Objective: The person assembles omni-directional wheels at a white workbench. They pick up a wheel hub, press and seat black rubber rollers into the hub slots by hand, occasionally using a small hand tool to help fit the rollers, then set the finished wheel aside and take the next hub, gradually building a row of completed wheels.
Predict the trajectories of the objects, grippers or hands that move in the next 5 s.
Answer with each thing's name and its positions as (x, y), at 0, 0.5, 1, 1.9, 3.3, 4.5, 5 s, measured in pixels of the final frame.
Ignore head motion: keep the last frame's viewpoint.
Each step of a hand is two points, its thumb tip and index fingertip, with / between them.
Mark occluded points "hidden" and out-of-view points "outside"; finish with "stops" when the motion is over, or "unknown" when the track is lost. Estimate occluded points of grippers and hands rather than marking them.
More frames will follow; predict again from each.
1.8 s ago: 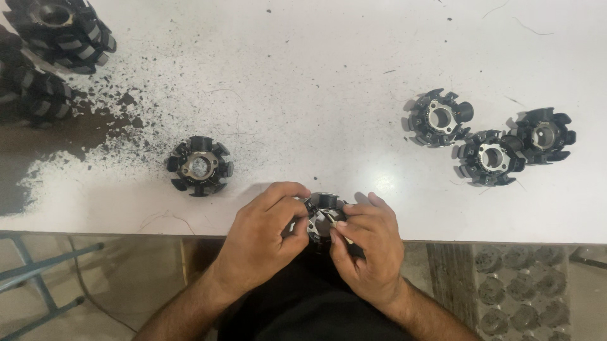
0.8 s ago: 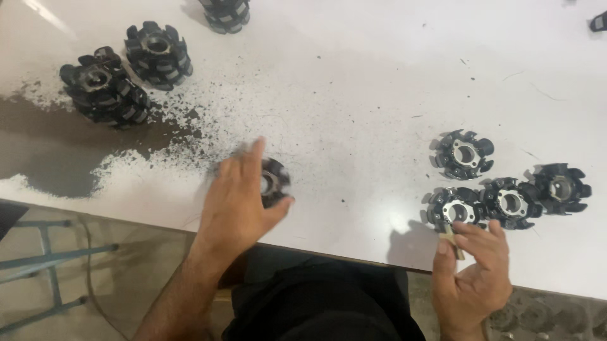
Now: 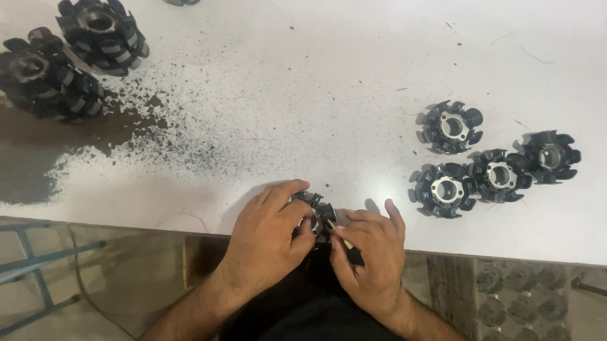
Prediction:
small knife with pale handle: (341, 237) (341, 237) (343, 235) (338, 229) (351, 223) (330, 227) (386, 223)
black wheel hub with metal center: (311, 219) (319, 222) (319, 220) (321, 220) (318, 222) (323, 225) (362, 218)
left hand: (309, 225)/(306, 213) (316, 231)/(313, 218) (321, 224)/(316, 216) (322, 222)/(318, 217) (310, 212)/(311, 199) (304, 223)/(306, 212) (215, 168)/(192, 143)
right hand: (336, 237)/(342, 230) (336, 235)/(339, 229) (336, 234)/(341, 225) (336, 231)/(341, 228) (338, 218)/(346, 209) (327, 232)/(333, 229) (375, 214)/(381, 210)

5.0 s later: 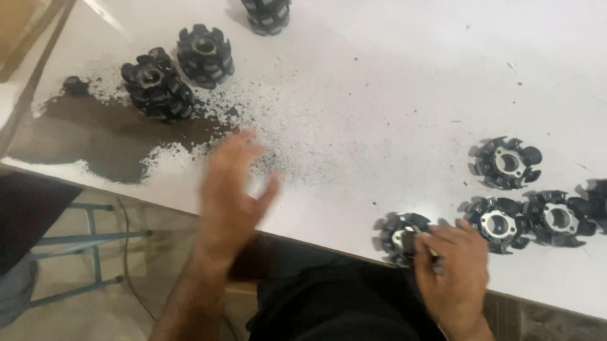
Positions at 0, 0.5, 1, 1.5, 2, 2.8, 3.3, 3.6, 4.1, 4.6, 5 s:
small knife with pale handle: (430, 249) (499, 223) (519, 249) (444, 268) (404, 244) (398, 250) (398, 249) (392, 244) (389, 241) (405, 242) (404, 242)
black wheel hub with metal center: (496, 224) (535, 211) (546, 213) stops
black wheel hub with metal center: (407, 240) (474, 222) (486, 222) stops
black wheel hub with metal center: (149, 77) (195, 114) (245, 155) (375, 236) (369, 233) (373, 233) (371, 230) (369, 230) (371, 232) (368, 232) (366, 231)
black wheel hub with metal center: (559, 219) (597, 215) outside stops
black wheel hub with dull metal center: (598, 203) outside outside stops
left hand: (277, 175)/(263, 151) (208, 141)/(180, 74) (272, 185)/(250, 109) (387, 270)/(384, 222) (365, 259)/(366, 241) (376, 244)/(375, 235) (369, 230)/(368, 228) (366, 231)/(366, 229) (369, 231)/(370, 228) (366, 219)/(367, 208) (364, 219)/(368, 208)
right hand: (418, 239)/(427, 235) (489, 222)/(503, 221) (510, 249)/(527, 249) (441, 272)/(459, 269) (398, 242)/(409, 233) (390, 248)/(398, 239) (388, 248)/(398, 239) (386, 245)/(392, 238) (386, 246)/(390, 239) (395, 236)/(405, 230) (393, 235)/(401, 228)

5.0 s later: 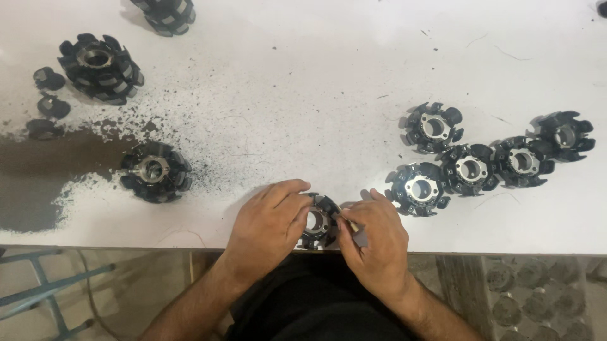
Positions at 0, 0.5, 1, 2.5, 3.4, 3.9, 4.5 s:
small knife with pale handle: (351, 224) (344, 226) (338, 232) (358, 236) (339, 240) stops
black wheel hub with metal center: (314, 222) (318, 223) (319, 225) (389, 98) stops
black wheel hub with metal center: (154, 170) (154, 170) (154, 170) (312, 226) stops
left hand: (308, 211)/(309, 199) (311, 213)/(310, 203) (303, 220)/(303, 211) (338, 252)/(311, 178) (319, 237)/(311, 225) (316, 233)/(310, 220) (317, 238)/(317, 227)
right hand: (340, 219)/(345, 212) (335, 225)/(340, 217) (330, 232)/(334, 224) (356, 241)/(364, 233) (335, 240)/(338, 233) (333, 239)/(337, 233) (330, 241)/(335, 232)

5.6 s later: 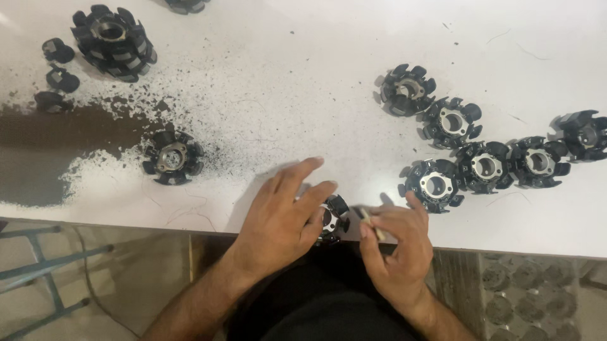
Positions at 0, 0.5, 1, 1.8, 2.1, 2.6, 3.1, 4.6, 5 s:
small knife with pale handle: (372, 224) (358, 215) (349, 233) (337, 226) (340, 222) (338, 220) (335, 218) (337, 235) (330, 228)
left hand: (322, 213)/(326, 189) (316, 217)/(319, 208) (314, 211)/(315, 202) (309, 222)/(310, 213) (315, 209)/(317, 199) (315, 226)/(317, 214) (310, 222)/(313, 215) (305, 229)/(305, 220) (309, 231)/(309, 223)
right hand: (362, 225)/(371, 220) (350, 213)/(357, 206) (341, 231)/(350, 227) (334, 231)/(342, 227) (335, 228)/(345, 221) (332, 225)/(341, 220) (330, 225)/(340, 218) (334, 238)/(340, 238) (330, 234)/(335, 235)

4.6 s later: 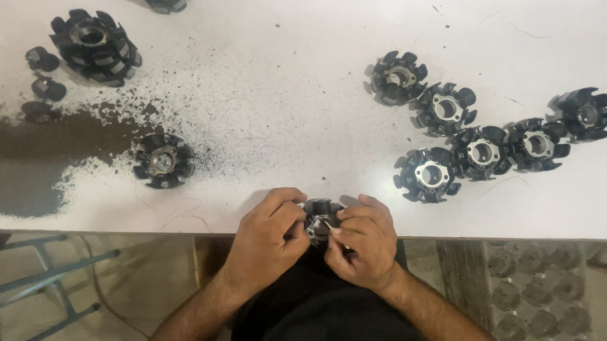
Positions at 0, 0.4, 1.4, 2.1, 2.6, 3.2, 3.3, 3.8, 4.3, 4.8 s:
small knife with pale handle: (333, 229) (326, 223) (390, 184) (340, 219) (338, 224) stops
black wheel hub with metal center: (321, 224) (314, 222) (373, 120) stops
black wheel hub with metal center: (163, 160) (163, 160) (293, 201) (312, 210) stops
left hand: (301, 225)/(300, 216) (304, 227)/(303, 219) (302, 234)/(304, 159) (312, 217)/(308, 202) (312, 219)/(310, 205) (318, 213)/(313, 205) (312, 213)/(308, 208) (316, 219)/(310, 207) (314, 221)/(312, 208) (315, 216)/(308, 215)
right hand: (330, 232)/(336, 232) (326, 228)/(331, 229) (390, 193)/(399, 185) (336, 222)/(342, 212) (333, 222)/(337, 215) (330, 222)/(334, 212) stops

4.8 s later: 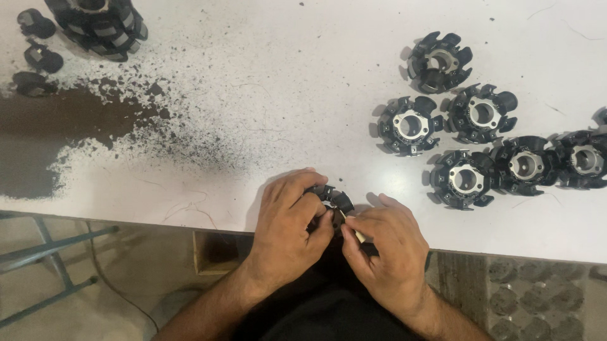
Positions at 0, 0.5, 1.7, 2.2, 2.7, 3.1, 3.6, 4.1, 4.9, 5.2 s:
small knife with pale handle: (354, 230) (344, 220) (357, 212) (345, 222) (336, 218) (389, 208) (468, 145) (419, 194) (398, 218) (369, 219)
black wheel hub with metal center: (525, 166) (525, 166) (525, 166) (525, 166) (525, 166) (525, 166) (498, 137) (506, 144) stops
black wheel hub with metal center: (328, 210) (326, 210) (323, 216) (329, 219) (329, 219) (365, 204) (438, 147) stops
black wheel hub with metal center: (585, 161) (585, 161) (585, 161) (585, 161) (585, 161) (585, 161) outside outside stops
black wheel hub with metal center: (92, 5) (92, 5) (92, 5) (92, 5) (92, 5) (92, 5) outside (188, 92) (340, 200) (337, 205)
short stack of black wheel hubs: (108, 31) (108, 31) (108, 31) (108, 31) (108, 31) (108, 31) (117, 26) (201, 110) stops
left hand: (328, 216)/(321, 216) (326, 217)/(320, 220) (315, 204)/(314, 195) (319, 211)/(318, 199) (310, 224)/(310, 211) (318, 233)/(318, 215) outside (223, 124)/(180, 12) (351, 220)/(359, 196) (343, 215)/(337, 194)
right hand: (344, 228)/(353, 220) (342, 223)/(348, 222) (346, 211)/(355, 203) (339, 228)/(347, 221) (334, 226)/(341, 222) (377, 199)/(385, 195) (459, 146)/(475, 138) (418, 204)/(438, 195) (395, 226)/(410, 214) (363, 223)/(372, 211)

